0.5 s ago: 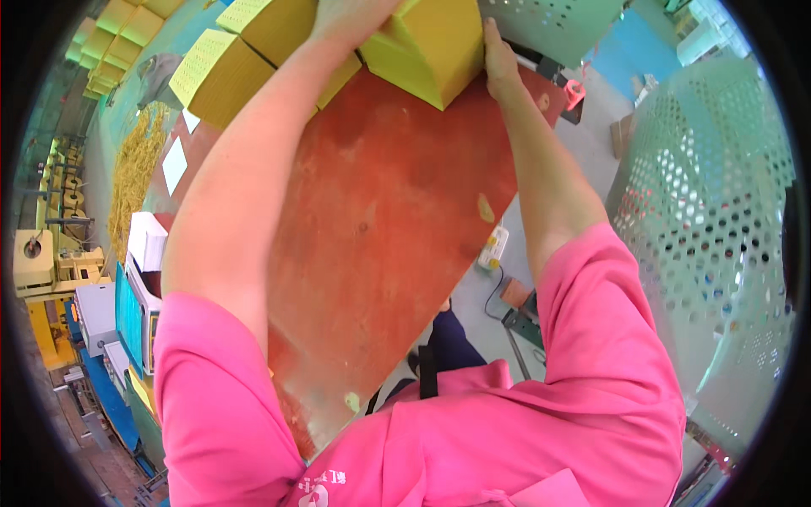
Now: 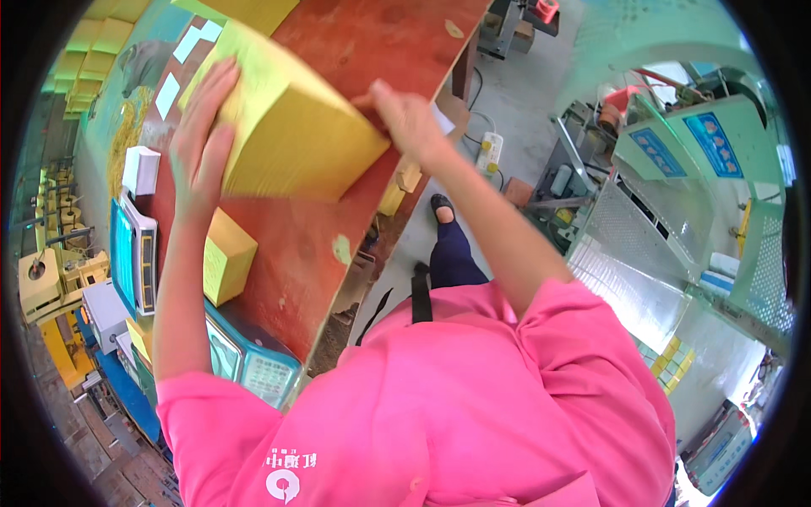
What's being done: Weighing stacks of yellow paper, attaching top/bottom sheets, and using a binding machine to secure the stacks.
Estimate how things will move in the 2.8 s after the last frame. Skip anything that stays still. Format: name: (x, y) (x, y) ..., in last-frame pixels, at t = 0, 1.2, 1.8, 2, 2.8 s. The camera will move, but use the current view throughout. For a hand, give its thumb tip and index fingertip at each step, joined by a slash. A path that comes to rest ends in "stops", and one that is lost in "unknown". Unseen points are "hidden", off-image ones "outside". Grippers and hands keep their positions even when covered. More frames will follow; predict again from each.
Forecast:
stack of yellow paper: (285, 123) (263, 234) stops
white paper sheet: (441, 120) (441, 120) (442, 109) (439, 126) (422, 187)
left hand: (230, 117)/(238, 69) (432, 201)/(435, 199) (440, 175)/(443, 181) (421, 162)/(423, 166) (400, 212)/(380, 191)
right hand: (379, 83)/(364, 103) (450, 133)/(457, 132) (453, 140)/(458, 142) (437, 174)/(439, 172) (446, 138)/(446, 142)

